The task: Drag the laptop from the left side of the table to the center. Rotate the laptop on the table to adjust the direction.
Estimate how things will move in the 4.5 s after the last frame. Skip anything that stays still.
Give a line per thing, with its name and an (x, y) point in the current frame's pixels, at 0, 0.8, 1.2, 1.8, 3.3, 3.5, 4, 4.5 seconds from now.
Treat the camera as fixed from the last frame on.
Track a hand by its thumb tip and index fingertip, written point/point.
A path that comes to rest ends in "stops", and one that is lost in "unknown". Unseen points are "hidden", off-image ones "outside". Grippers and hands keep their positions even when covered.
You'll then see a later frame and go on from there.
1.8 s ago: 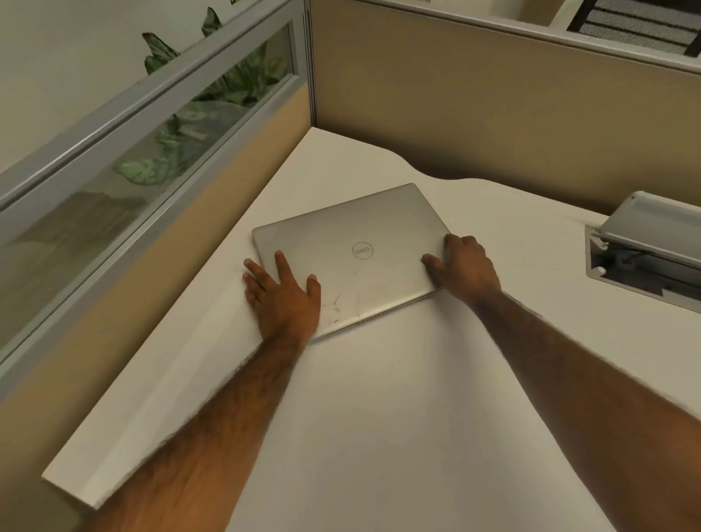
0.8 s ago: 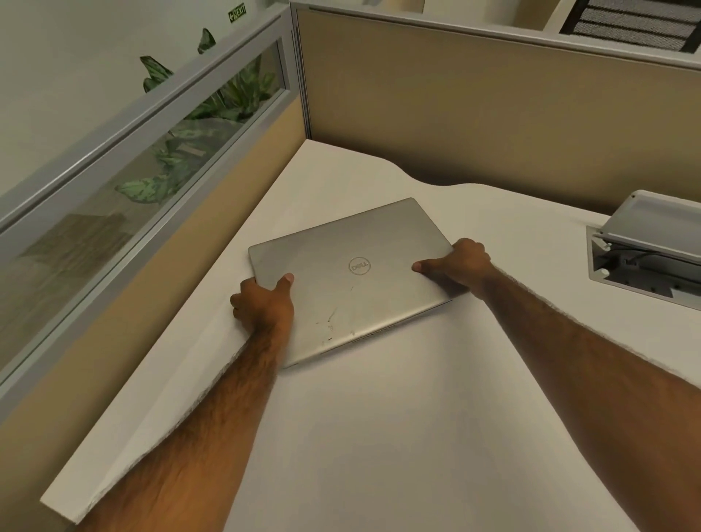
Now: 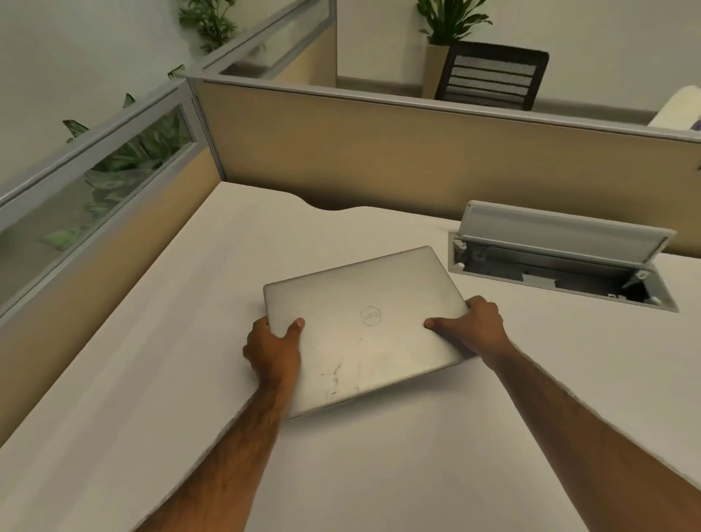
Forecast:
silver Dell laptop: (370, 316) (514, 380) (511, 374) (510, 375) (501, 382) (502, 383) (506, 386) (510, 387)
left hand: (302, 316)/(277, 323) (440, 367)/(409, 368) (437, 362)/(410, 364) (439, 364)/(405, 366) (461, 467)/(437, 462) (458, 465)/(438, 459) (460, 450)/(454, 462) (451, 362)/(420, 369)
right hand: (425, 320)/(463, 310) (575, 397)/(600, 388) (570, 391)/(598, 383) (568, 386)/(598, 383) (520, 329)/(537, 318) (519, 331)/(536, 320) (527, 333)/(542, 320) (581, 399)/(594, 406)

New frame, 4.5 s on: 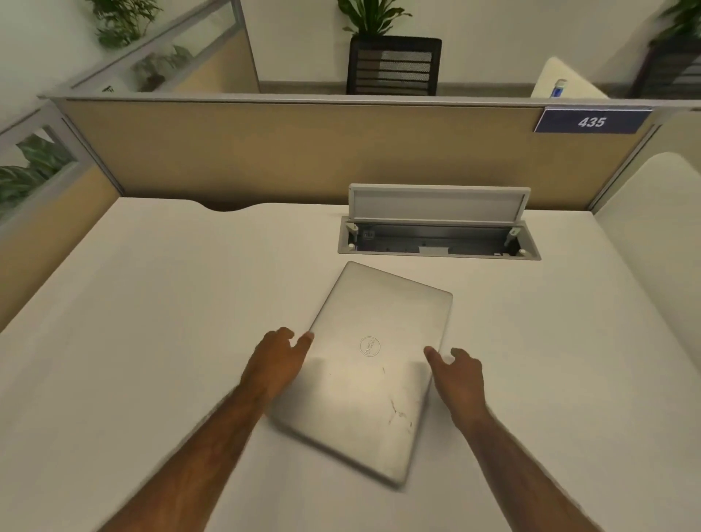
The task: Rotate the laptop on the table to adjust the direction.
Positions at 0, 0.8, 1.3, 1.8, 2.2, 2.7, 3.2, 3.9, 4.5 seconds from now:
silver Dell laptop: (370, 347) (370, 346) (373, 343) (372, 331) (366, 335) (370, 340) stops
left hand: (308, 332)/(291, 344) (334, 325)/(315, 318) (334, 327)/(316, 323) (330, 342)/(307, 341) (330, 359)/(310, 364) (342, 376)/(323, 387) (344, 384)/(326, 392) (297, 360)/(292, 380) (336, 298)/(309, 294)
right hand: (428, 346)/(452, 351) (401, 370)/(436, 373) (398, 350)/(431, 364) (397, 318)/(428, 325) (389, 316)/(413, 313) (385, 315)/(406, 306) (385, 313)/(405, 301) (441, 320)/(453, 314) (438, 384)/(462, 401)

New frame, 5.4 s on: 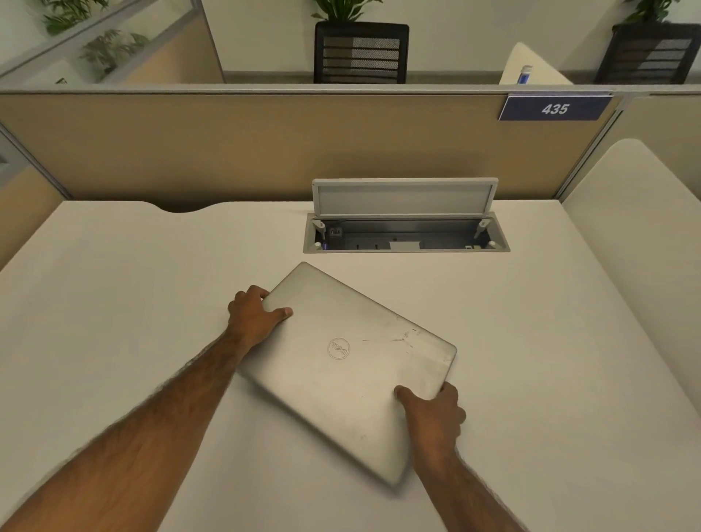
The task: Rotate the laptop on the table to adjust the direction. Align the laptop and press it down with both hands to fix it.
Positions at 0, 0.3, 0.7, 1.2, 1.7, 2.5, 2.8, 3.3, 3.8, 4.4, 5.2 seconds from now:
silver Dell laptop: (338, 349) (351, 339) (380, 334) (386, 344) stops
left hand: (290, 310)/(266, 300) (292, 311)/(265, 305) (302, 333)/(278, 329) (311, 348)/(286, 345) (310, 346)/(284, 341) (312, 348)/(283, 342) (312, 349)/(285, 342) (312, 353)/(285, 344) (309, 360)/(286, 348) (307, 361)/(284, 346) (355, 370)/(342, 335)
right hand: (400, 388)/(436, 386) (421, 355)/(458, 350) (448, 322)/(478, 316) (448, 327)/(474, 322) (446, 329)/(471, 325) (444, 331)/(469, 328) (444, 334)/(470, 336) (446, 337)/(473, 336) (446, 336)/(473, 335) (448, 341)/(472, 337) (394, 372)/(400, 342)

